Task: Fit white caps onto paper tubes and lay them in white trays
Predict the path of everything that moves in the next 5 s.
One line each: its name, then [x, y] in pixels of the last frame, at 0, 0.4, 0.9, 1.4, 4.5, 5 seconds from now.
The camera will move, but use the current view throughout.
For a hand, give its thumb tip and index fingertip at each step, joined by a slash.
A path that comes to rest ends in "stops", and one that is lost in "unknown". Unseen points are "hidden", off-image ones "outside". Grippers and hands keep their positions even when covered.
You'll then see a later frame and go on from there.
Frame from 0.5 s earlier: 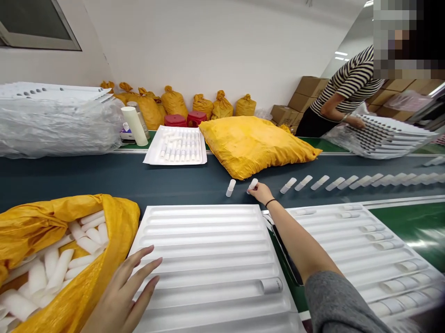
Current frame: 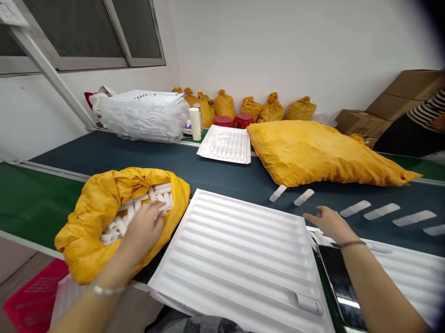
printed white paper tube: [308, 302] [308, 301] [246, 245] [246, 236] [308, 200] [308, 200]
white plastic cap: hidden [144, 200] [207, 230] [210, 232] [316, 194] [316, 194]
left hand: [162, 214]/[166, 207] [147, 214]/[147, 209] [197, 235]/[205, 225] [211, 242]/[215, 223] unknown
right hand: [307, 213]/[311, 216] [312, 311]/[302, 296] [255, 253]/[247, 239] [255, 246]/[244, 230] unknown

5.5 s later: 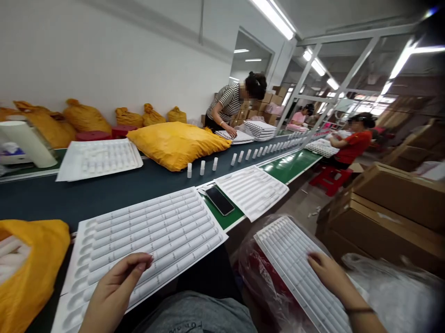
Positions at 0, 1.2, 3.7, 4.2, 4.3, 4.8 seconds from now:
black smartphone: [220, 200] [222, 198] [216, 194] [212, 191] [210, 188] [209, 188]
right hand: [292, 238]/[289, 234] [215, 188]/[214, 193] [215, 183]/[212, 189] [215, 188]/[215, 190] [216, 193]/[215, 192] [217, 238]/[214, 240]

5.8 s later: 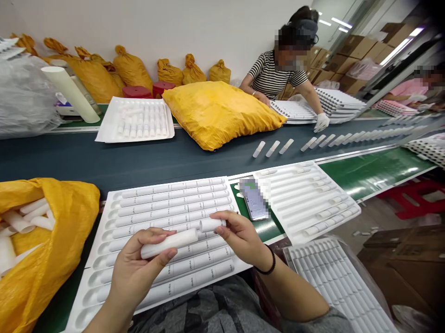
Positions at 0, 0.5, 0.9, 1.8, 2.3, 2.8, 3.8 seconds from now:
white plastic cap: [169, 243] [178, 250] [182, 248] [239, 152] [228, 153] stops
printed white paper tube: [212, 224] [207, 239] [201, 242] [236, 159] [224, 160] stops
white plastic cap: hidden hidden hidden hidden hidden [139, 228] [183, 233]
printed white paper tube: hidden hidden hidden [237, 249] [237, 249] [229, 254] [207, 226]
left hand: [175, 245]/[163, 242] [185, 257]/[190, 237] [185, 259]/[190, 238] unknown
right hand: [216, 231]/[210, 219] [218, 246]/[205, 235] [209, 249]/[200, 234] [234, 157]/[237, 156] [239, 219]/[238, 224] [241, 259]/[233, 254] [214, 228]/[208, 220]

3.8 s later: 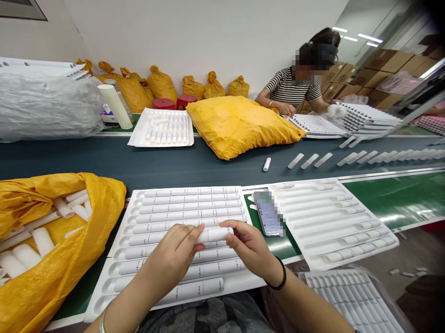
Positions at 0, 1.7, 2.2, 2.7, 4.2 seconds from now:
white plastic cap: [202, 235] [275, 151] [258, 154] [264, 158] [264, 158]
printed white paper tube: [221, 233] hidden [254, 163] [260, 164] [260, 164]
white plastic cap: hidden hidden hidden [88, 212] [185, 222]
printed white paper tube: hidden hidden [232, 194] [230, 190] [222, 207]
right hand: [228, 236]/[221, 227] [267, 158]/[271, 157] [252, 168]/[254, 167] [238, 189]/[236, 189] [226, 207]/[222, 200]

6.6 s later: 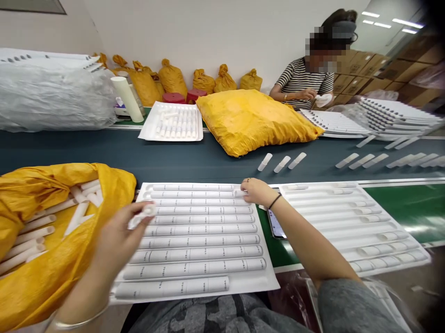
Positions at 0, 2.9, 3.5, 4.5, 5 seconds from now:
white plastic cap: [143, 215] [270, 156] stops
printed white paper tube: [240, 193] [266, 163] stops
white plastic cap: hidden hidden [207, 233] [251, 158] [260, 157]
printed white paper tube: hidden [240, 201] [225, 233] [246, 163] [256, 166]
right hand: [247, 195]/[244, 191] [249, 204]/[247, 203] [235, 244]/[222, 230] [243, 166]/[243, 164] [255, 177]/[257, 175]

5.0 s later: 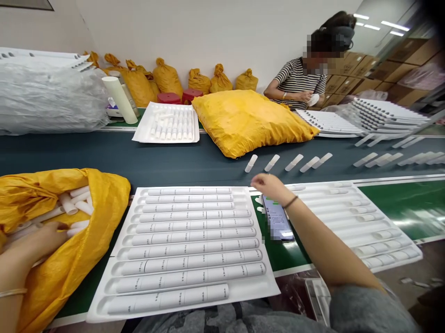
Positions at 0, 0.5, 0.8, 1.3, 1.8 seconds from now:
white plastic cap: hidden [42, 228] [59, 227] [195, 242] [194, 242]
printed white paper tube: [242, 214] [240, 211] [240, 210] [208, 244] [220, 239]

